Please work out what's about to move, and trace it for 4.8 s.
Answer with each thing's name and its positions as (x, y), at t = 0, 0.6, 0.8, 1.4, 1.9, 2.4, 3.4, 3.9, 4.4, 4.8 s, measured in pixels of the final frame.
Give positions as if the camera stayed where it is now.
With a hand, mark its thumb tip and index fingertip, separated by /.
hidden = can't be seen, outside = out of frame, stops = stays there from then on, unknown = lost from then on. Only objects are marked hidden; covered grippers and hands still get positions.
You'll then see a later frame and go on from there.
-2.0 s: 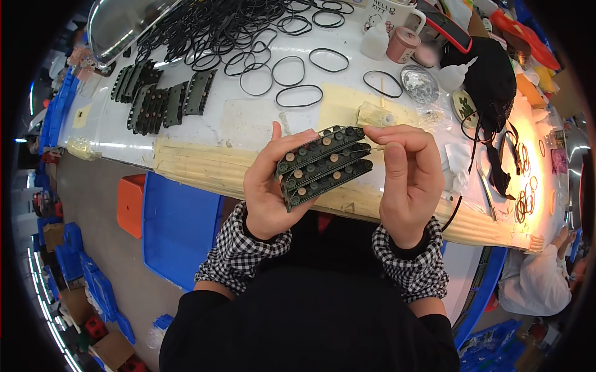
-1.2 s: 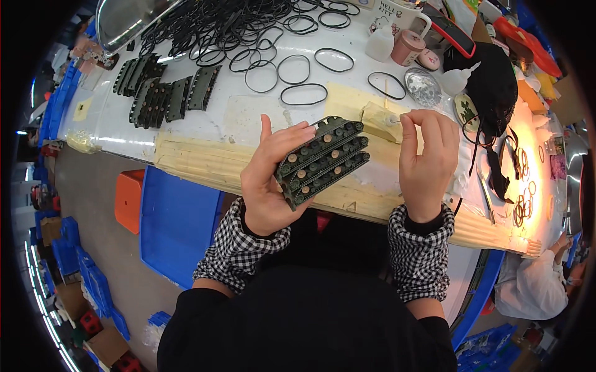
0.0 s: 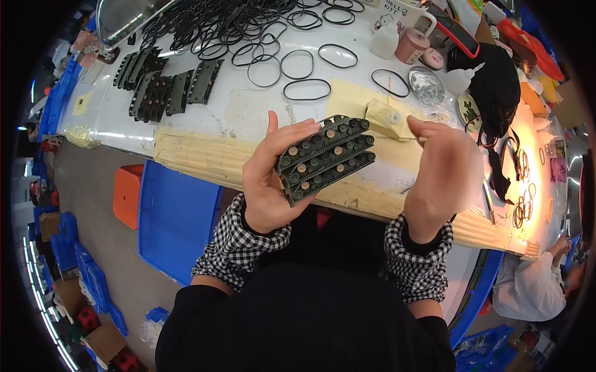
stack of green toy tank chassis: (325, 158) (336, 165) (337, 168) (333, 162) (335, 165) (335, 165) (329, 157) (331, 157) (336, 164) (337, 172)
thin needle applicator: (406, 139) (381, 143) (364, 144) (410, 113) (369, 156) (364, 155) (358, 165) (389, 147) (407, 131) (358, 144)
left hand: (323, 176)/(311, 130) (334, 184)/(328, 140) (338, 187)/(332, 143) (328, 183)/(323, 136) (332, 184)/(326, 134) (331, 185)/(325, 135) (329, 180)/(316, 130) (329, 179)/(319, 128) (333, 186)/(328, 138) (340, 190)/(337, 142)
right hand: (427, 137)/(423, 135) (391, 137)/(394, 135) (377, 139)/(380, 137) (429, 114)/(433, 117) (381, 149)/(384, 147) (378, 148)/(381, 146) (367, 157)/(371, 155) (404, 142)/(405, 139) (419, 130)/(424, 129) (371, 139)/(375, 139)

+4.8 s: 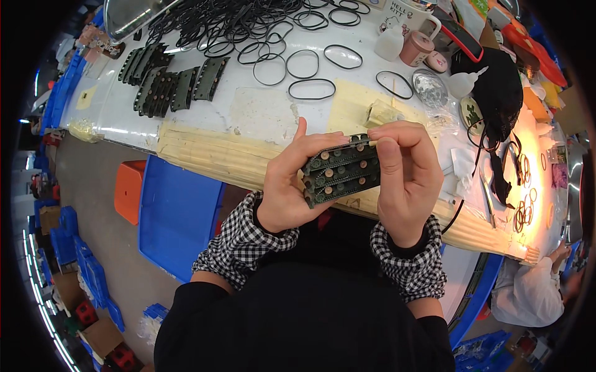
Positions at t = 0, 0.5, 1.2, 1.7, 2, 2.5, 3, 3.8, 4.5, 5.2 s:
stack of green toy tank chassis: (341, 171) (346, 167) (337, 167) (343, 165) (338, 161) (334, 160) (334, 160) (333, 157) (338, 183) (325, 177)
thin needle applicator: (363, 144) (405, 122) (358, 160) (381, 149) (416, 118) (359, 168) (349, 169) (420, 125) (408, 120) (408, 120)
left hand: (343, 189)/(342, 142) (339, 188)/(339, 139) (342, 187)/(337, 139) (340, 186)/(336, 137) (332, 182)/(330, 135) (337, 180)/(333, 133) (338, 181)/(330, 131) (332, 181)/(322, 131) (316, 192)/(344, 158) (321, 159)/(340, 167)
right hand: (376, 140)/(379, 140) (423, 121)/(424, 123) (368, 154)/(375, 151) (394, 144)/(397, 142) (432, 120)/(437, 122) (369, 162)/(374, 161) (360, 161)/(368, 161) (436, 128)/(439, 130) (354, 212)/(349, 170) (340, 214)/(319, 184)

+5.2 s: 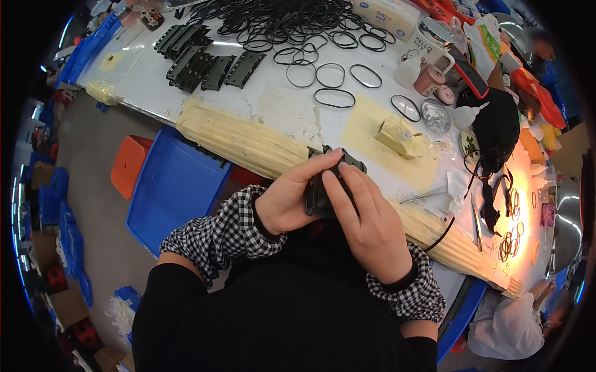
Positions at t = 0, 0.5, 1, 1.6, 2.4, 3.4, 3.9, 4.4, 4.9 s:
stack of green toy tank chassis: (328, 184) (235, 191) (221, 174) (223, 176) (221, 190) (225, 178) (220, 178) (218, 176) hidden
left hand: (334, 155)/(350, 166) (229, 197)/(239, 175) (218, 188)/(208, 169) (218, 186)/(209, 173) (189, 127)/(184, 123) (216, 184)/(215, 176) (203, 175)/(199, 169) (211, 183)/(211, 174) (223, 97)/(208, 86)
right hand: (343, 208)/(331, 174) (371, 234)/(379, 203) (383, 234)/(385, 213) (376, 230)/(376, 210) (377, 246)/(380, 228) (371, 241)/(372, 224) (371, 243)/(373, 226) (368, 244)/(374, 227) (381, 247)/(386, 233)

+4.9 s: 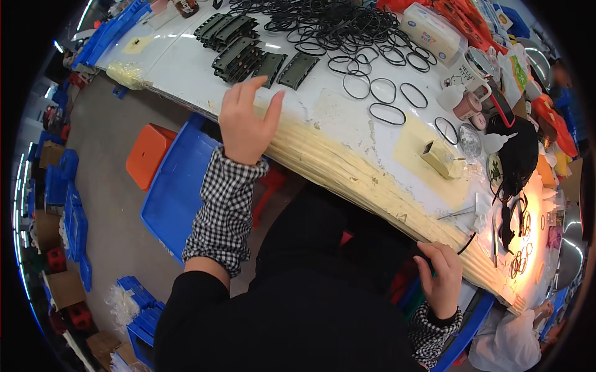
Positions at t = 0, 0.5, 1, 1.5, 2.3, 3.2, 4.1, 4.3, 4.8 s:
stack of green toy tank chassis: (298, 70) (303, 65) (317, 83) (317, 83) (273, 62) (237, 31) (239, 32) (301, 60) (407, 177)
left hand: (281, 94)/(265, 80) (307, 75)/(293, 49) (329, 107)/(289, 59) (309, 99)/(275, 64) (272, 72)/(264, 42) (238, 45)/(222, 15) (240, 53)/(228, 14) (296, 86)/(298, 13) (386, 187)/(451, 127)
right hand: (418, 259)/(425, 247) (439, 268)/(447, 257) (421, 245)/(428, 233) (416, 222)/(421, 213) (413, 232)/(417, 220) (411, 235)/(416, 224) (410, 239)/(415, 226) (406, 220)/(422, 193) (395, 203)/(415, 159)

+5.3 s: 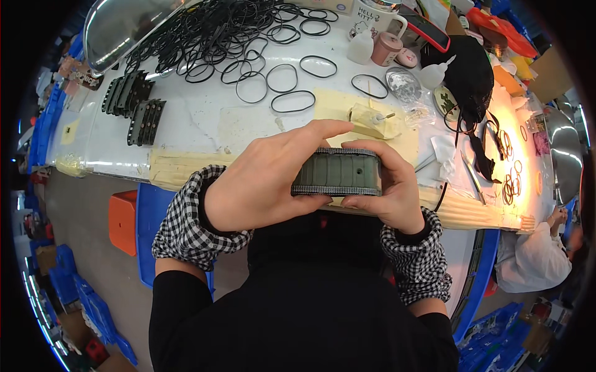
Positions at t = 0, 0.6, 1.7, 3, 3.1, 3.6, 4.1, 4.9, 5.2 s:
stack of green toy tank chassis: (336, 172) (338, 164) (331, 156) (336, 161) (337, 161) (333, 161) (333, 155) (328, 151) (328, 150)
left hand: (325, 198)/(353, 126) (327, 178)/(338, 140) (327, 178)/(324, 131) (338, 180)/(337, 131) (336, 180)/(337, 132) (336, 181)/(335, 133) (330, 178)/(328, 127) (336, 175)/(332, 137) (337, 175)/(332, 134)
right hand: (340, 204)/(345, 146) (352, 173)/(347, 131) (337, 187)/(378, 107) unknown

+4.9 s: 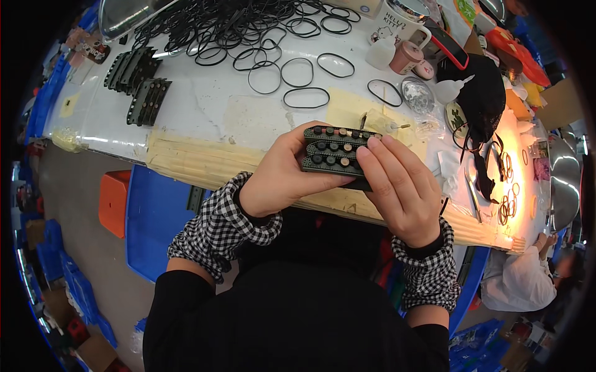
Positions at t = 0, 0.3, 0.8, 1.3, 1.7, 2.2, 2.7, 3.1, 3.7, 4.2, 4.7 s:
stack of green toy tank chassis: (340, 154) (340, 153) (342, 154) (339, 156) (341, 158) (340, 160) (334, 149) (329, 142) (328, 142) (328, 143) (334, 150)
left hand: (347, 180)/(346, 140) (347, 181)/(346, 137) (348, 180)/(349, 141) (348, 179)/(350, 145) (346, 184)/(349, 145) (348, 187)/(345, 150) (330, 174)/(329, 120) (327, 164)/(326, 115) (327, 163)/(325, 117) (326, 167)/(325, 117) (334, 170)/(331, 124)
right hand: (376, 177)/(365, 147) (376, 175)/(366, 146) (377, 177)/(366, 145) (372, 182)/(362, 146) (371, 182)/(365, 148) (372, 182)/(365, 152) (403, 162)/(431, 132) (411, 131)/(417, 123) (402, 125)/(406, 123) (413, 130)/(417, 125) (412, 128)/(407, 124)

